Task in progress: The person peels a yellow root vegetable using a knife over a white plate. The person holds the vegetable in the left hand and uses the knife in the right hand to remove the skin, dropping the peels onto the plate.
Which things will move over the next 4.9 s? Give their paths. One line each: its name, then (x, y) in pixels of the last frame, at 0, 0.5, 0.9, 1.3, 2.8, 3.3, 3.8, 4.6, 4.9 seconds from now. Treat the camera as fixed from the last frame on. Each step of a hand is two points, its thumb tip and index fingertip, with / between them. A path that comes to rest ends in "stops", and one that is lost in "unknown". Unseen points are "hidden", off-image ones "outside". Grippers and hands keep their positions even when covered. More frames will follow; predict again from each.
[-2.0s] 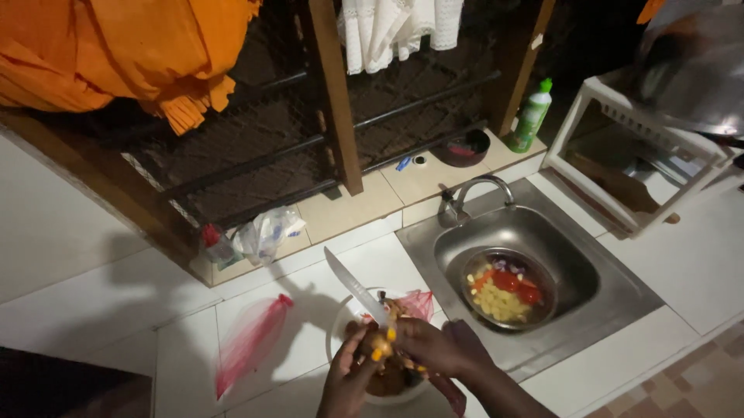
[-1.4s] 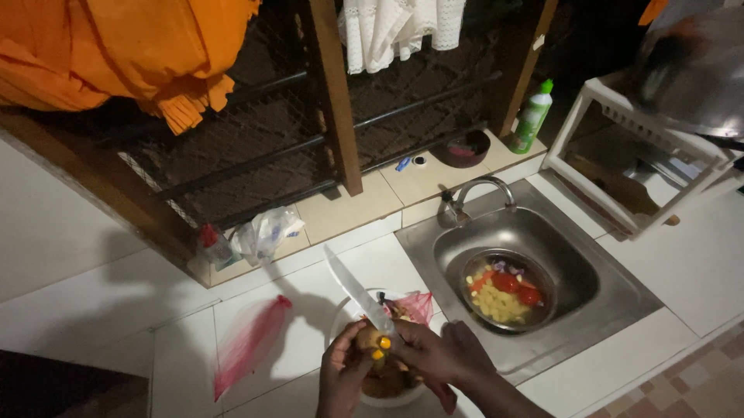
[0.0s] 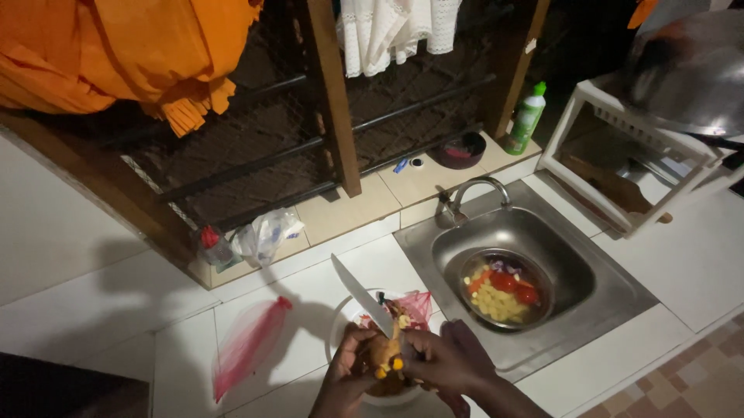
small yellow potato: (381, 352) (371, 346) (372, 342) (382, 354) (369, 341) (379, 356) (380, 348) (377, 336) (383, 354)
left hand: (382, 373)/(373, 333) (382, 353)/(367, 332) (367, 355)/(368, 320) (378, 377)/(375, 332) (363, 348)/(358, 324) (375, 378)/(376, 334) (380, 368)/(375, 327) (380, 352)/(370, 316) (378, 374)/(380, 331)
right hand: (403, 366)/(417, 368) (386, 343)/(418, 363) (400, 313)/(394, 339) (395, 368)/(387, 345) (396, 315)/(394, 344) (390, 363)/(390, 355) (390, 346)/(411, 366) (405, 318)/(425, 362) (391, 361)/(393, 349)

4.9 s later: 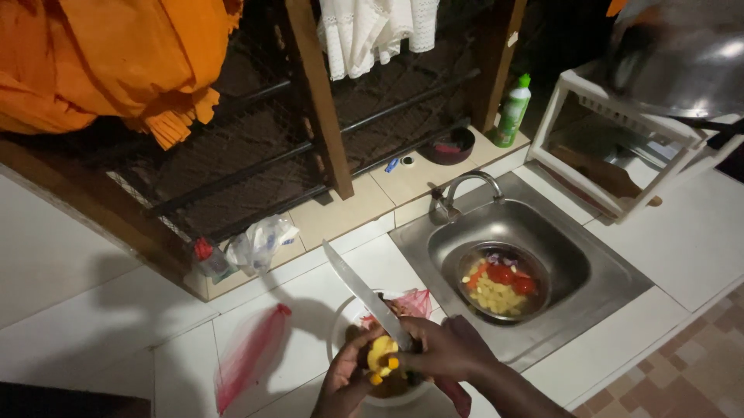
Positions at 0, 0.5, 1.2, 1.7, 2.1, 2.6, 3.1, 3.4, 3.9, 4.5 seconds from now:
large kitchen knife: (371, 301) (375, 302) (373, 304) (362, 321) (376, 300) (377, 304) (368, 318) (375, 306) (369, 317) (377, 297)
small yellow potato: (382, 354) (386, 355) (382, 343) (375, 348) (376, 343) (386, 355) (377, 346) (384, 349) (375, 347) (379, 338)
left hand: (379, 374)/(378, 332) (384, 374)/(384, 333) (383, 356)/(372, 322) (384, 355)/(377, 320) (371, 356)/(365, 320) (386, 374)/(383, 335) (384, 359)/(366, 325) (381, 364)/(379, 331) (386, 356)/(364, 326) (385, 350)/(369, 331)
right hand: (391, 361)/(392, 349) (395, 360)/(386, 343) (398, 343)/(411, 348) (387, 339)/(411, 362) (395, 327)/(396, 330) (398, 366)/(385, 341) (395, 343)/(419, 365) (401, 351)/(419, 362) (393, 345)/(420, 366) (396, 335)/(416, 357)

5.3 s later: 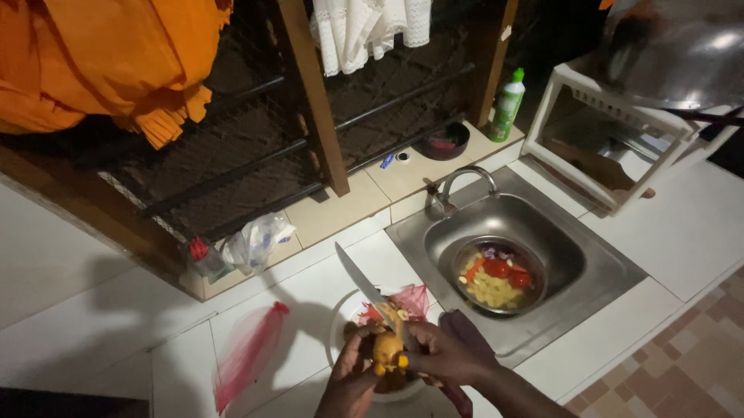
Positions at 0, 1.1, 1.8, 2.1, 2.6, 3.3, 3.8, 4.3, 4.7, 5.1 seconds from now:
large kitchen knife: (374, 296) (357, 317) (376, 292) (367, 305) (366, 309) (354, 327) (373, 301) (370, 310) (357, 321) (352, 327)
small yellow potato: (387, 347) (371, 338) (364, 341) (367, 351) (378, 353) (366, 350) (371, 347) (380, 353) (373, 349) (367, 348)
left hand: (384, 366)/(380, 327) (379, 351)/(362, 328) (346, 353)/(360, 325) (361, 374)/(352, 326) (382, 375)/(367, 337) (383, 353)/(362, 320) (362, 364)/(365, 326) (374, 373)/(373, 331) (380, 357)/(370, 328) (380, 354)/(365, 323)
right hand: (395, 358)/(416, 354) (388, 338)/(398, 342) (397, 300)/(402, 315) (384, 357)/(384, 350) (388, 365)/(399, 354) (387, 346)/(408, 360) (389, 346)/(385, 342) (383, 366)/(388, 354) (385, 350)/(405, 358) (382, 343)/(405, 358)

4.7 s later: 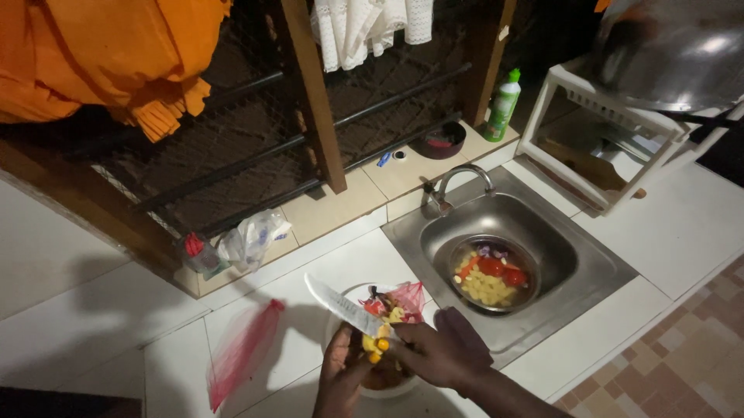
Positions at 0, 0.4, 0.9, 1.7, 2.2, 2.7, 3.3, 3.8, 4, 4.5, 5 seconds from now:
large kitchen knife: (357, 316) (352, 322) (374, 294) (376, 304) (358, 326) (369, 356) (417, 322) (415, 317) (404, 320) (385, 332) (407, 344)
small yellow potato: (372, 344) (365, 344) (352, 341) (379, 342) (382, 380) (390, 364) (401, 359) (405, 358) (406, 357) (407, 364) (411, 366)
left hand: (379, 352)/(369, 324) (378, 349)/(363, 319) (350, 344)/(351, 323) (393, 349)/(376, 320) (370, 336)/(375, 345) (344, 341)/(378, 336) (386, 341)/(397, 329) (404, 357)/(407, 339) (408, 359)/(396, 337) (391, 345)/(411, 345) (400, 335)/(414, 335)
right hand: (385, 345)/(404, 352) (382, 338)/(404, 352) (385, 319)/(381, 318) (389, 362)/(406, 357) (383, 401)/(393, 399) (396, 386)/outside (410, 371)/(416, 372) (401, 380)/(411, 338) (403, 379)/(408, 374) (401, 377)/(408, 407) (431, 369)/outside

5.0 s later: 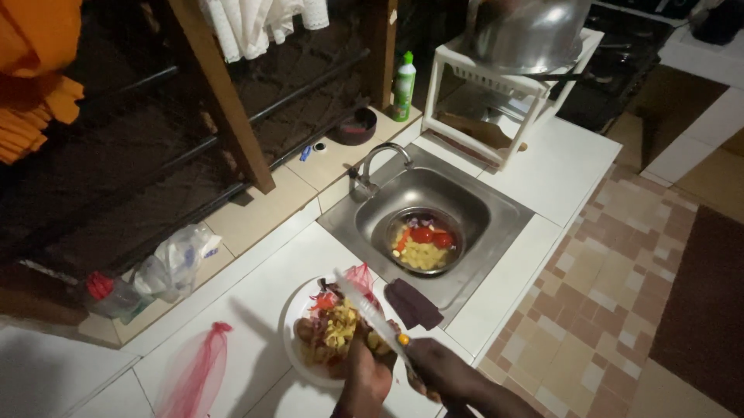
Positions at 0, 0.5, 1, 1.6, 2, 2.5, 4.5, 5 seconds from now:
large kitchen knife: (374, 318) (368, 313) (368, 311) (360, 313) (351, 318) (360, 315) hidden hidden
left hand: (362, 316)/(375, 312) (349, 317)/(373, 312) (350, 315)/(375, 313) (334, 323)/(377, 310) (343, 329)/(381, 320) (350, 318)/(381, 317) (336, 343)/(326, 338) (308, 358)/(306, 325)
right hand: (401, 334)/(415, 378) (396, 347)/(405, 357) (395, 350)/(407, 363) (389, 334)/(385, 322) (380, 368)/(374, 338) (400, 327)/(395, 356) unknown

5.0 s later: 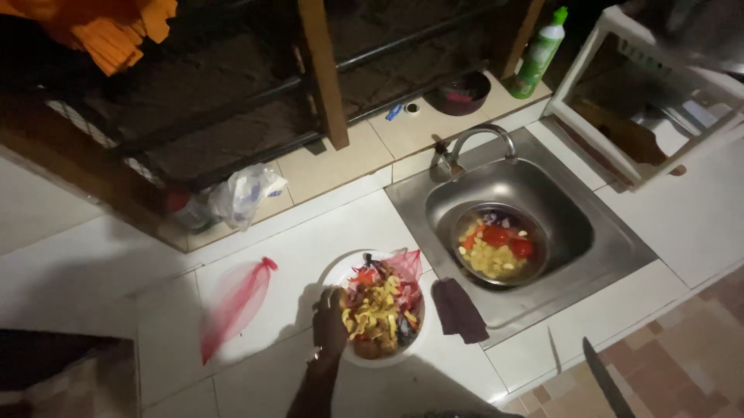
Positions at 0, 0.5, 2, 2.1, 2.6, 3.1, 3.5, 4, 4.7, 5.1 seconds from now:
large kitchen knife: hidden (647, 359) (393, 266) (398, 256) (377, 272) (381, 264) (367, 276) (369, 271) (356, 279) (362, 278)
brown-skinned potato: (334, 297) (357, 289) (395, 309) (395, 307) (384, 306) (382, 310) (378, 311) (379, 308) (368, 305) (377, 317)
left hand: (331, 321)/(339, 290) (362, 302)/(356, 281) (392, 331)/(388, 294) (393, 328)/(387, 294) (392, 323)/(380, 295) (389, 340)/(375, 292) (390, 329)/(374, 297) (381, 331)/(371, 295) (382, 315)/(356, 307) (367, 341)/(366, 296)

